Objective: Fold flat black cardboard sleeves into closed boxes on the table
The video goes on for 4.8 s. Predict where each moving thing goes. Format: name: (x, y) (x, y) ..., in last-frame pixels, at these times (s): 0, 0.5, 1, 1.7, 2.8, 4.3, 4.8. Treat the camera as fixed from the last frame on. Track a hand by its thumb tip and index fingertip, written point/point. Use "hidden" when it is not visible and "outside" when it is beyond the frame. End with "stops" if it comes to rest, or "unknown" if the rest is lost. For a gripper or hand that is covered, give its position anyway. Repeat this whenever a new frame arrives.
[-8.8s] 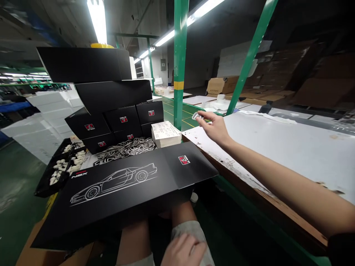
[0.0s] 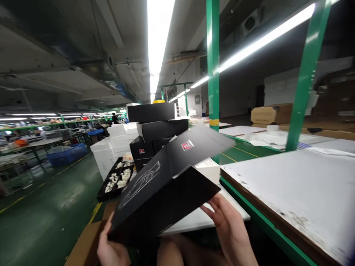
black cardboard box with car drawing: (164, 191) (158, 192) (151, 196) (157, 182) (160, 188) (161, 189) (160, 191)
left hand: (111, 221)/(115, 211) (141, 205)/(147, 199) unknown
right hand: (218, 199)/(203, 193) (162, 171)/(165, 156) (143, 198)/(157, 161) (171, 144)/(172, 146) (165, 141)/(168, 137) (168, 139)/(167, 145) (187, 210)/(198, 199)

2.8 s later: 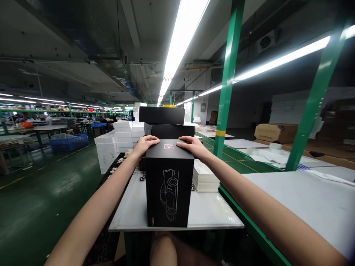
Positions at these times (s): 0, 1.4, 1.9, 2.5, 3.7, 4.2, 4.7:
black cardboard box with car drawing: (169, 183) (169, 184) (169, 186) (134, 185) (336, 229) outside outside
left hand: (161, 140)/(159, 141) (154, 143)/(156, 141) (177, 145)/(169, 139) (110, 156)/(112, 160) (285, 227)/(255, 204) outside outside
right hand: (176, 143)/(177, 139) (179, 141)/(175, 147) (187, 208)/(197, 201) (162, 209)/(162, 202) outside (323, 223)/(329, 219) unknown

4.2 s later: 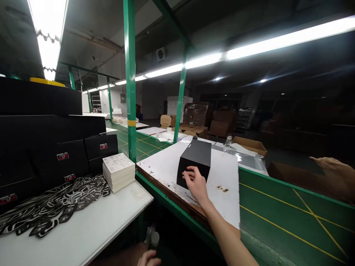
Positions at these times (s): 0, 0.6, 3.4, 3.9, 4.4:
black cardboard box with car drawing: (195, 164) (210, 151) hidden hidden hidden
black cardboard box with car drawing: hidden hidden outside (34, 245) (2, 230)
left hand: (159, 261)/(163, 256) outside unknown
right hand: (183, 171)/(185, 167) (312, 229)/(316, 212) outside/(66, 225) (95, 203)/(111, 175) (75, 184)/(69, 146)

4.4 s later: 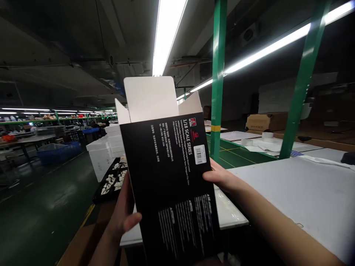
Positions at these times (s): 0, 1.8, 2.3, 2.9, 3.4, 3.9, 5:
left hand: (140, 209)/(137, 164) (147, 154)/(146, 135) (141, 144)/(152, 130) (139, 139)/(143, 132) (161, 141)/(154, 139) (153, 133)/(152, 136) (139, 137)/(149, 139)
right hand: (203, 175)/(183, 146) (184, 152)/(179, 135) (183, 154)/(178, 135) (180, 156)/(176, 136) (177, 157)/(174, 137) (179, 153)/(175, 137) (190, 139)/(181, 131)

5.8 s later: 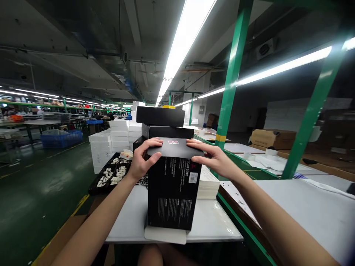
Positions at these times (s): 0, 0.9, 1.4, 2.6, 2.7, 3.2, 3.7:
black cardboard box with car drawing: (172, 186) (169, 185) (168, 184) (169, 184) (169, 183) (148, 170) (155, 183)
left hand: (161, 154)/(162, 146) (156, 140)/(157, 134) (156, 139)/(153, 131) (155, 149)/(150, 146) (155, 148)/(151, 146) (104, 141)/(97, 143) (100, 167)/(98, 168)
right hand: (190, 159)/(184, 144) (191, 145)/(184, 141) (192, 150)/(186, 142) (186, 153)/(189, 148) (186, 153)/(192, 143) (197, 219)/(192, 187) (211, 201)/(198, 191)

